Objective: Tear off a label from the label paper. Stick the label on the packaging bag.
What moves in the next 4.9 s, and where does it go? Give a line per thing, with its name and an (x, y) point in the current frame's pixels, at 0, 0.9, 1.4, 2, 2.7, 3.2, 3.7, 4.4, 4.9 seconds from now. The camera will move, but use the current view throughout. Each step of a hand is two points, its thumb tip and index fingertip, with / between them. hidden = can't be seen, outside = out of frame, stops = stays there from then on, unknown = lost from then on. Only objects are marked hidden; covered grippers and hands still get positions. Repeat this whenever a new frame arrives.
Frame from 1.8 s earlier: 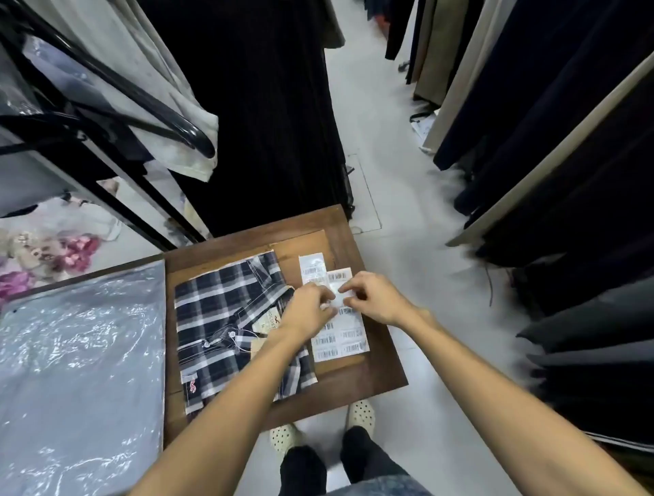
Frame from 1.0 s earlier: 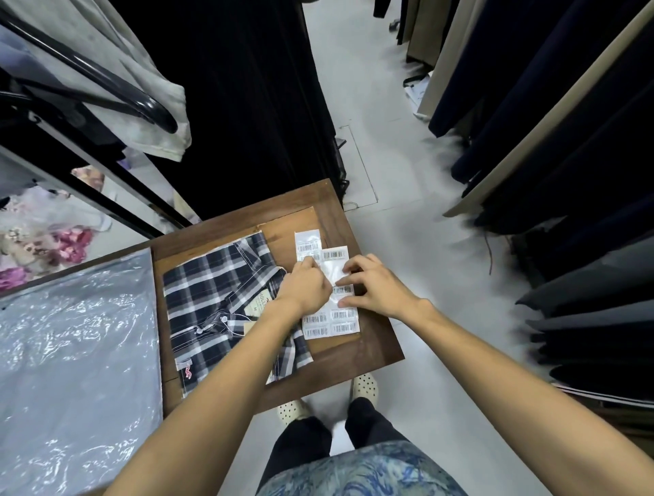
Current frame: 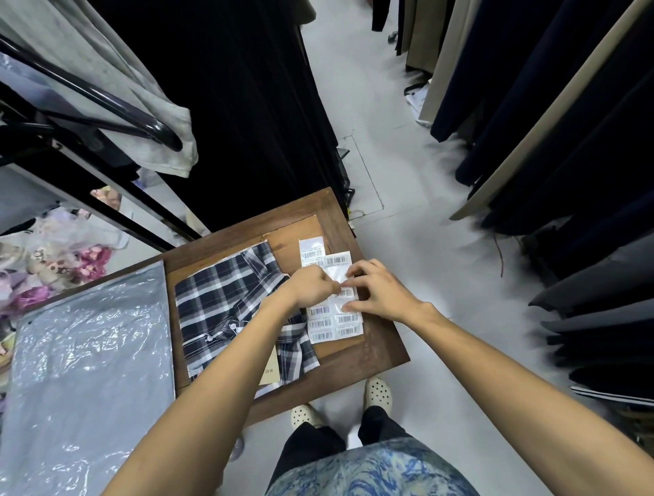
small white barcode label: (344, 291) (289, 256) (160, 255) outside outside outside (16, 321) (23, 320) (24, 323)
left hand: (338, 290)/(326, 294) (274, 259)/(276, 261) (149, 256)/(144, 250) outside outside outside (8, 325)/outside (15, 324)/outside (15, 330)/outside
right hand: (344, 308)/(344, 285) (299, 253)/(294, 250) (173, 250)/(169, 246) outside outside (7, 314)/(11, 298) (27, 317)/(36, 301) (30, 313)/(42, 297) (33, 314)/(45, 301)

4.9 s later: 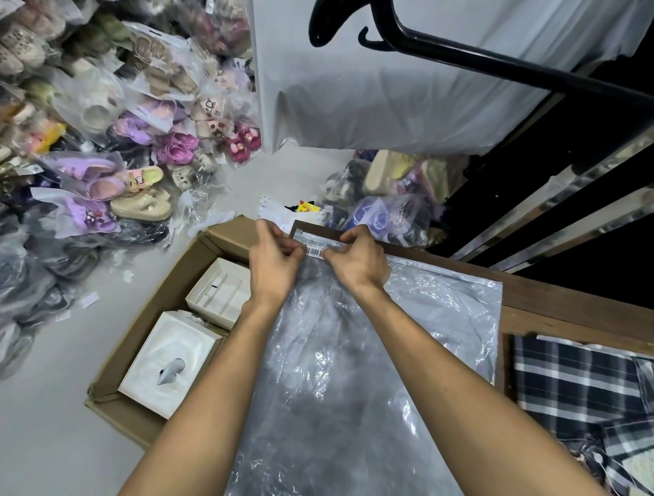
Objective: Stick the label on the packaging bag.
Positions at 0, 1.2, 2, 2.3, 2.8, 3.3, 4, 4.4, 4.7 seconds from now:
left hand: (299, 251)/(280, 238) (305, 247)/(302, 239) (306, 249)/(300, 242) (306, 249)/(300, 243) (306, 249)/(299, 242) (303, 247)/(300, 243) (302, 244)/(300, 245) (299, 242)/(309, 244) (353, 265)/(325, 252)
right hand: (327, 247)/(342, 238) (330, 261)/(310, 246) (332, 259)/(328, 247) (343, 260)/(338, 250) (327, 270)/(319, 263) (344, 270)/(335, 261) (349, 273)/(332, 248) (343, 259)/(335, 239) (391, 291)/(384, 275)

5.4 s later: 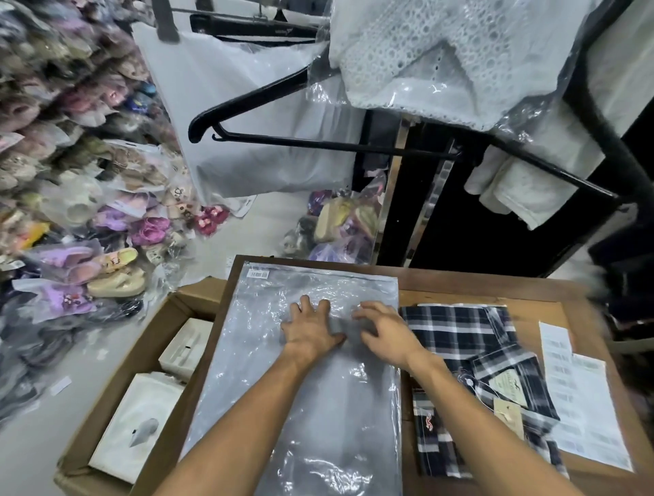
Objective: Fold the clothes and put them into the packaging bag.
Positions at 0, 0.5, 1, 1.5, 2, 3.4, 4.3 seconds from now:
small white barcode label: (257, 273) (257, 273) (298, 259) (348, 268) (382, 296) stops
clear grey plastic packaging bag: (305, 368) (303, 376) (281, 367) (270, 344) (269, 342) (277, 352) (283, 359)
folded black and white plaid shirt: (475, 384) (474, 391) (471, 390) (466, 392) (466, 393) (462, 395) (455, 388)
left hand: (344, 336)/(325, 313) (382, 361)/(344, 325) (349, 397)/(333, 330) (292, 414)/(324, 349) (346, 373)/(343, 322) (366, 361)/(367, 362) (363, 365)/(368, 372)
right hand: (368, 334)/(356, 316) (436, 399)/(424, 337) (429, 401)/(423, 338) (426, 401)/(422, 335) (435, 411)/(411, 343) (397, 413)/(389, 405) (377, 344)/(379, 348)

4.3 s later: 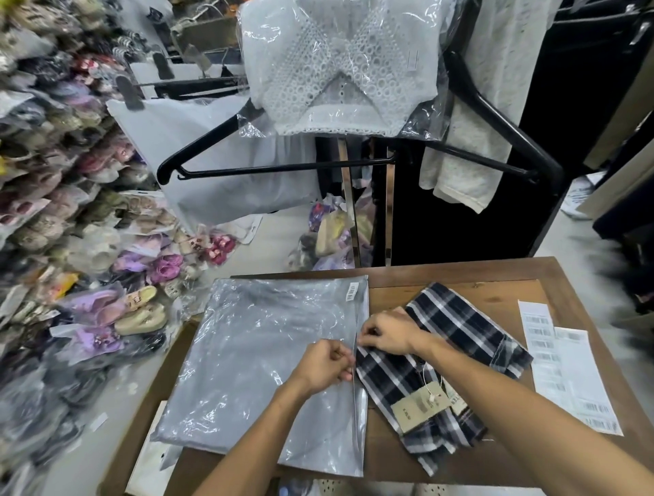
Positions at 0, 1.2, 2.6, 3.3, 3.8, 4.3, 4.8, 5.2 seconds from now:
clear grey plastic packaging bag: (274, 363) (275, 362) (272, 362) (272, 360) (271, 358) (274, 359) (278, 360) (287, 362)
folded black and white plaid shirt: (437, 373) (427, 360) (417, 357) (411, 357) (412, 359) (388, 360) (387, 363) (369, 365)
left hand: (346, 360)/(350, 366) (349, 361)/(352, 367) (359, 358)/(356, 361) (359, 350)/(357, 353) (364, 345)/(348, 359) (367, 344)/(358, 351) (371, 342)/(365, 353) (378, 350)/(369, 363)
right hand: (357, 339)/(361, 343) (380, 391)/(363, 355) (369, 366)/(379, 333) (443, 327)/(459, 335) (444, 338)/(449, 336) (423, 341)/(425, 325) (423, 356)/(416, 340) (409, 347)/(406, 339)

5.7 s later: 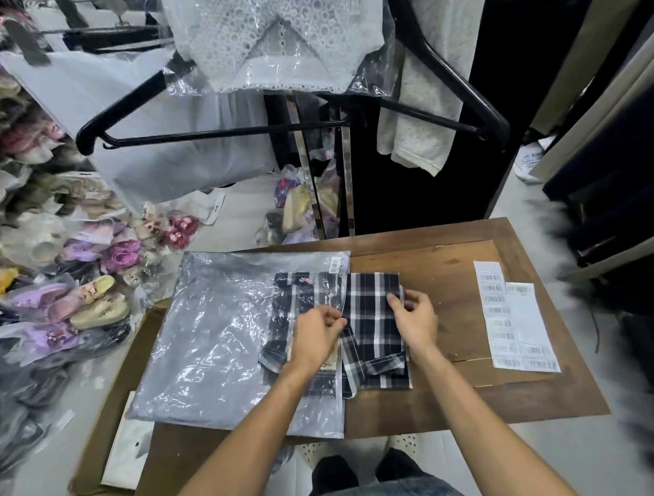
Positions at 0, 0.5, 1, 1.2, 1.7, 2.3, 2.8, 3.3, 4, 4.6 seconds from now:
folded black and white plaid shirt: (335, 330) (316, 334) (302, 336) (301, 334) (261, 336) stops
left hand: (342, 320)/(341, 315) (344, 324)/(345, 313) (346, 322)/(348, 313) (348, 323)/(351, 314) (347, 323)/(351, 316) (315, 305)/(319, 303) (325, 292)/(324, 287) (342, 273)/(350, 256) (348, 291)/(349, 253) (347, 360)/(350, 296)
right hand: (394, 298)/(408, 293) (387, 305)/(395, 296) (404, 303)/(391, 306) (380, 309)/(365, 312) (382, 301)/(348, 314) (375, 275)/(360, 284) (356, 261)/(356, 260) (353, 251)/(353, 267) (355, 294)/(354, 304) (358, 293)/(356, 301)

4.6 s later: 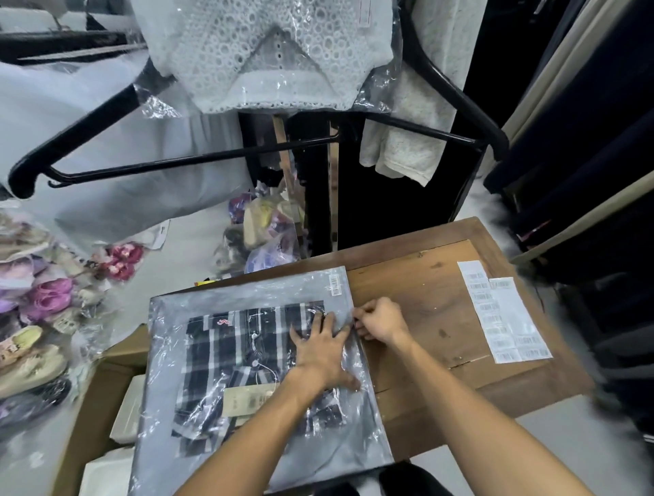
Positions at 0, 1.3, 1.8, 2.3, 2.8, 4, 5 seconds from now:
small white barcode label: (334, 283) (334, 283) (334, 283) (334, 283) (334, 283) (323, 271) (269, 282)
clear grey plastic packaging bag: (255, 380) (269, 384) (267, 385) (258, 396) (255, 392) (288, 378) (354, 361)
folded black and white plaid shirt: (255, 373) (255, 373) (255, 373) (255, 373) (255, 373) (288, 368) (348, 357)
left hand: (359, 385)/(349, 315) (377, 437)/(359, 352) (383, 437)/(360, 351) (386, 440)/(360, 351) (385, 454)/(372, 378) (316, 354)/(320, 326) (337, 363)/(318, 328)
right hand: (355, 311)/(355, 319) (370, 358)/(369, 371) (378, 384)/(378, 399) (386, 410)/(386, 424) (386, 420)/(391, 438) (342, 388)/(350, 368) (370, 333)/(371, 301)

